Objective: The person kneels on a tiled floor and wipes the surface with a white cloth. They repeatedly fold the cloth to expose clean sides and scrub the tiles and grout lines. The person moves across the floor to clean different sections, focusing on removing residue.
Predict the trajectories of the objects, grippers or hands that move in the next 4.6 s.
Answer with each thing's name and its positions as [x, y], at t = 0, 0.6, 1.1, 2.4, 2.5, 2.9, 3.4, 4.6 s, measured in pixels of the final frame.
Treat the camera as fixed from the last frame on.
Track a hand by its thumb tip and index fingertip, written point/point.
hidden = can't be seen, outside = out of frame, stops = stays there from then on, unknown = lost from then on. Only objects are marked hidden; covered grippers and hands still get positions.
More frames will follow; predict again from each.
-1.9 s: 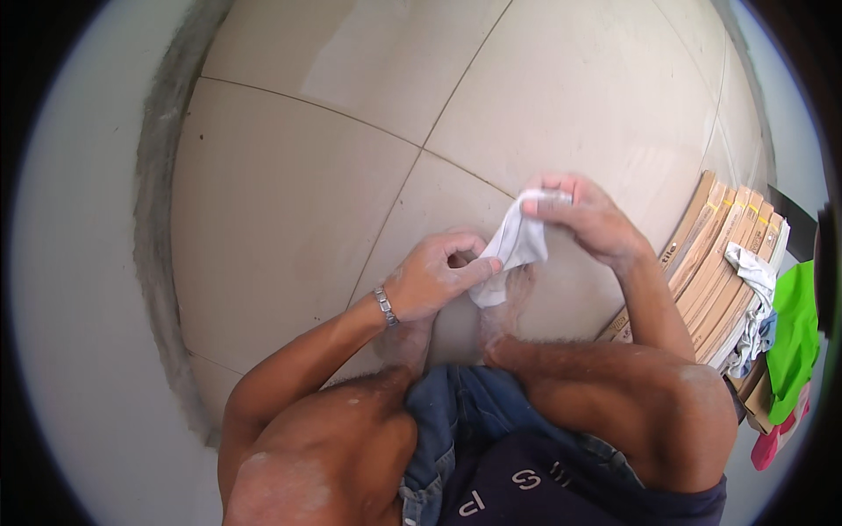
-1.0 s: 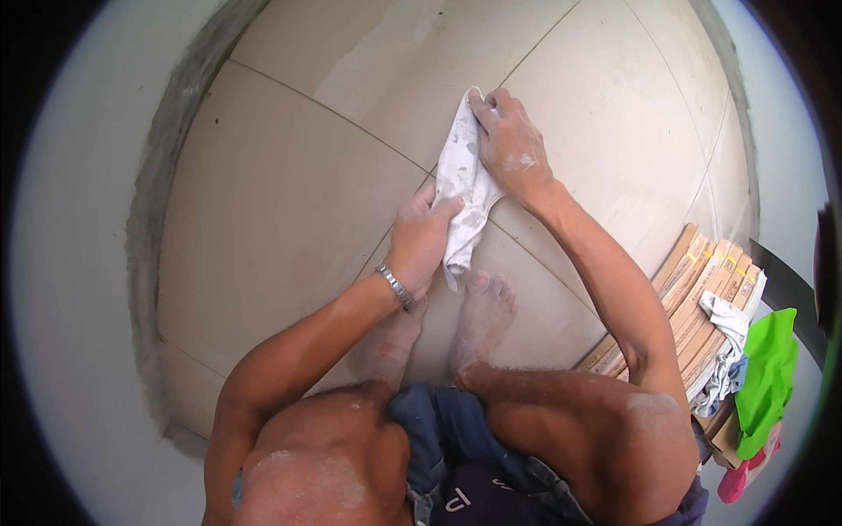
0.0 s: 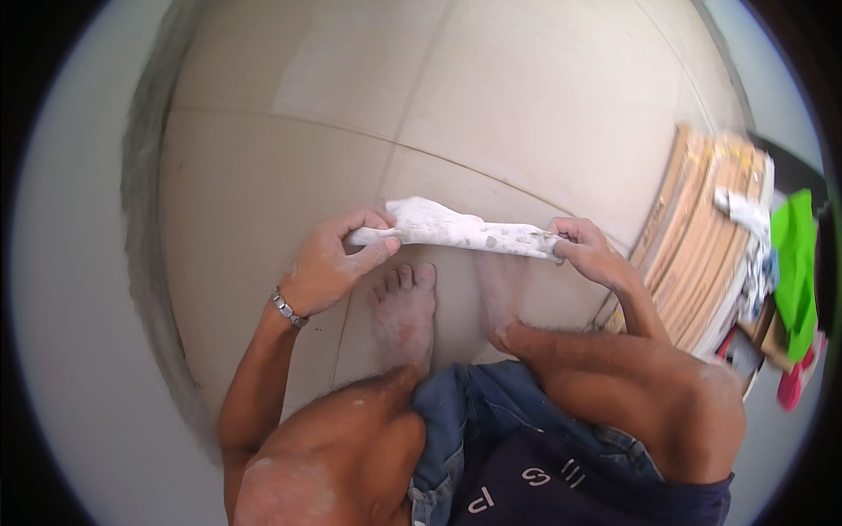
stained white wiping cloth: [457, 230] [543, 284] [524, 260] [547, 250] [548, 251] [549, 250] [544, 245] [516, 236]
left hand: [387, 245]/[379, 242] [512, 275]/[512, 258] [494, 261]/[491, 249] [509, 230]/[504, 235] [509, 229]/[504, 233] [506, 230]/[505, 234] [497, 230]/[497, 236] [477, 233]/[477, 233]
right hand: [550, 247]/[549, 253] [611, 312]/[606, 316] [547, 239]/[576, 243] [576, 246]/[599, 241] [576, 247]/[598, 242] [568, 247]/[591, 239] [555, 247]/[575, 230] [528, 240]/[542, 209]

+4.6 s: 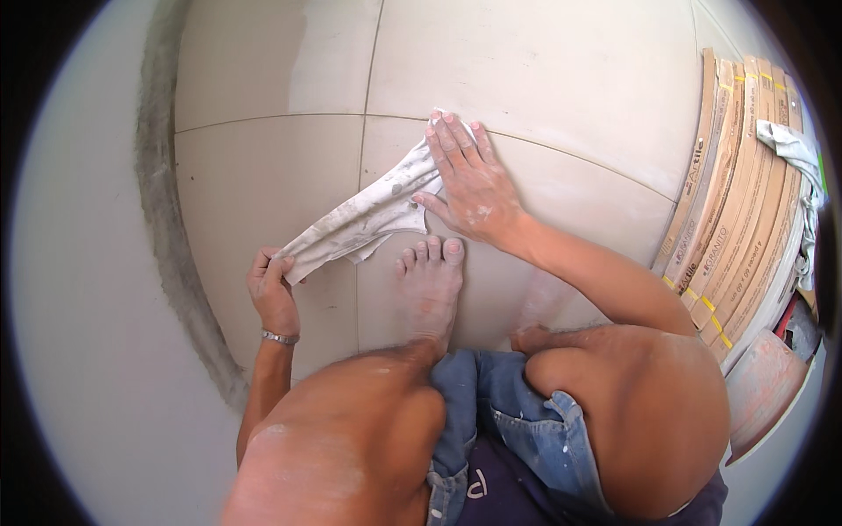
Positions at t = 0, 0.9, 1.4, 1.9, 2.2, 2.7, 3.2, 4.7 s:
stained white wiping cloth: [371, 213] [380, 198] [412, 219] [605, 241] [632, 237] [676, 199] [678, 224] [688, 214]
left hand: [285, 257]/[287, 257] [319, 231]/[321, 228] [325, 222]/[328, 215] [539, 229]/[539, 231] [568, 252]/[569, 249] [560, 228]/[562, 225] [539, 203]/[544, 201] [505, 202]/[509, 199]
right hand: [418, 197]/[433, 129] [417, 175]/[407, 124] [469, 221]/[469, 221] [672, 230]/[654, 240] [673, 219]/[673, 212] [680, 196]/[691, 194] [702, 202]/[704, 203] [706, 184]/[713, 174]

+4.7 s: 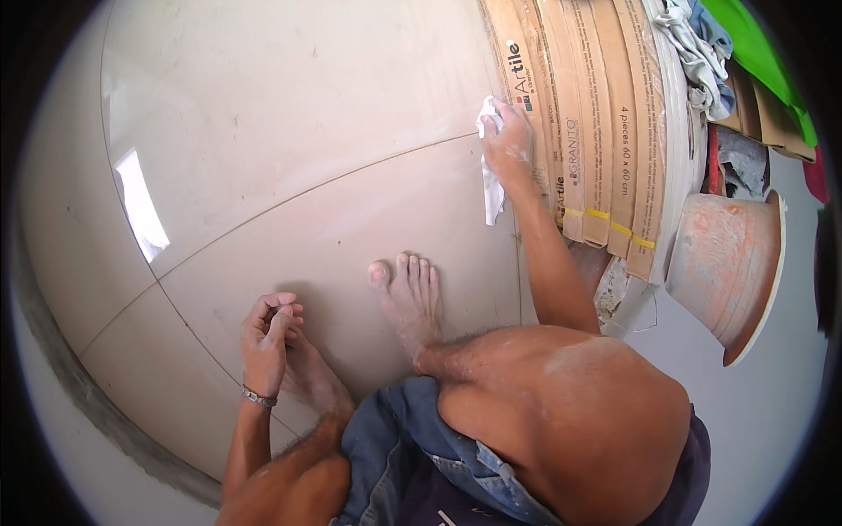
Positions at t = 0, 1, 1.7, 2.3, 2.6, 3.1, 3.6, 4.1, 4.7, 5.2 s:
stained white wiping cloth: [489, 160] [477, 170] [453, 183] [478, 185] [368, 221] [323, 372] [325, 377] [325, 374] [296, 353] [448, 209]
left hand: [289, 307]/[294, 300] [315, 353]/[320, 341] [314, 352]/[318, 341] [312, 344]/[319, 334] [289, 302]/[287, 280] [315, 340]/[325, 351] [309, 341]/[327, 351] [305, 338]/[326, 348] [277, 352]/[269, 331] [411, 265]/[417, 256]
right hand: [485, 118]/[486, 103] [474, 123]/[478, 108] [437, 149]/[445, 132] [491, 133]/[500, 127] [328, 256]/[316, 237] [469, 139]/[491, 124] [387, 193]/[397, 161] [462, 144]/[495, 113] [316, 339]/[296, 321] [452, 142]/[422, 184]

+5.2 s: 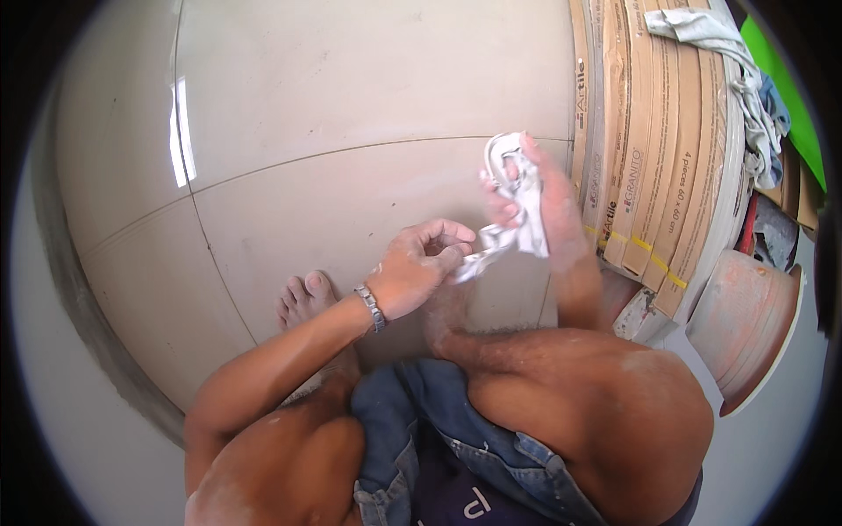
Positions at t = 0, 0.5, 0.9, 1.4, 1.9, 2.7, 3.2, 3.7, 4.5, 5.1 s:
stained white wiping cloth: [513, 204] [490, 45] [458, 35] [511, 26] [478, 60] outside [368, 2] outside [370, 5] [378, 24]
left hand: [462, 249]/[468, 243] [394, 248]/[401, 252] [365, 218]/[376, 222] [377, 146]/[383, 142] [450, 14]/[449, 45] outside outside outside outside outside
right hand: [533, 143]/[498, 173] [525, 49]/[517, 55] [494, 48]/[484, 28] [532, 1]/outside outside/[489, 0] outside outside outside outside outside

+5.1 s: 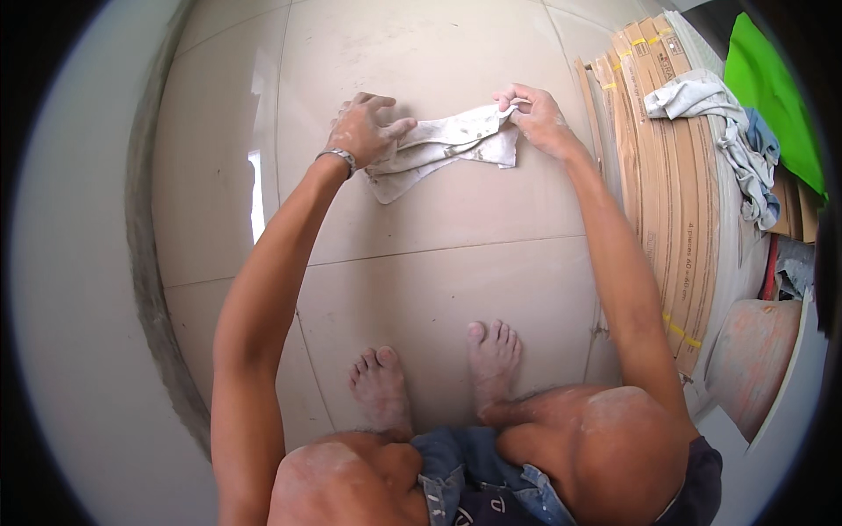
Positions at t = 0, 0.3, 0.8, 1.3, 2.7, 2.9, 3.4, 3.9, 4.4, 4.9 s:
stained white wiping cloth: [441, 145] [441, 135] [454, 132] [436, 128] [415, 151] [432, 151] [522, 290] [542, 232] [454, 260] [469, 258]
left hand: [402, 120]/[386, 105] [401, 109]/[392, 107] [363, 121]/[384, 121] [370, 105]/[373, 105] [393, 130]/[388, 146] [418, 148]/[395, 150] [520, 318]/[519, 315] [417, 366]/[421, 360] [396, 358]/[399, 354] [379, 357]/[380, 354]
right hand: [516, 115]/[504, 110] [520, 105]/[513, 109] [544, 117]/[537, 117] [505, 114]/[509, 109] [410, 175]/[417, 152] [449, 140]/[467, 136] [525, 258]/[525, 254] [537, 252]/[534, 232] [439, 299]/[421, 264] [451, 292]/[439, 257]

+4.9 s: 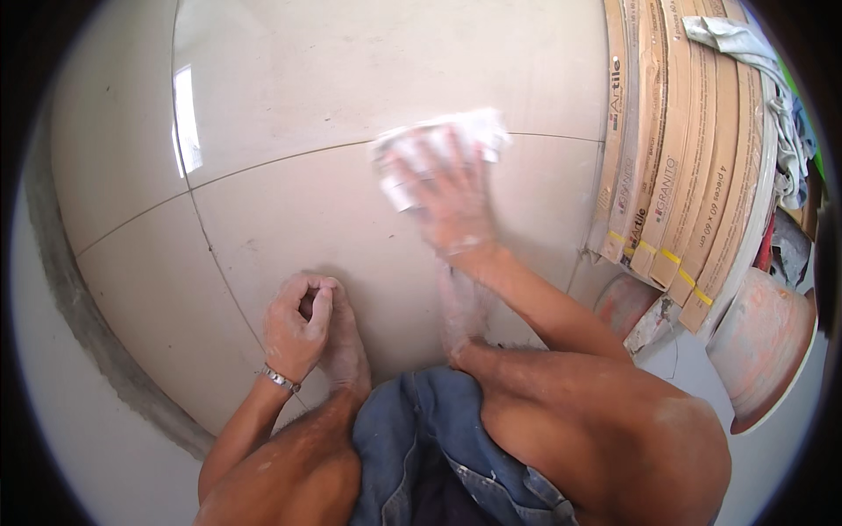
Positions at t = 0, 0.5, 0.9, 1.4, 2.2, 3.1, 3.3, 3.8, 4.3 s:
stained white wiping cloth: [437, 153] [570, 141] [337, 119] [370, 122] [322, 127] outside [260, 17] [445, 139] [507, 114]
left hand: [321, 291]/[322, 286] [170, 287]/[164, 276] [192, 313]/[164, 305] [186, 319]/[159, 306] [185, 313]/[157, 301] [188, 314]/[160, 301] [187, 314]/[159, 302] [190, 318]/[162, 307] [285, 299]/[271, 271]
right hand: [411, 197]/[395, 150] [545, 155]/[554, 122] [374, 169]/[309, 147] [408, 156]/[343, 146] [351, 175]/[296, 151] [226, 23]/outside [270, 61]/[235, 41] [421, 186]/[419, 132] [471, 142]/[492, 103]

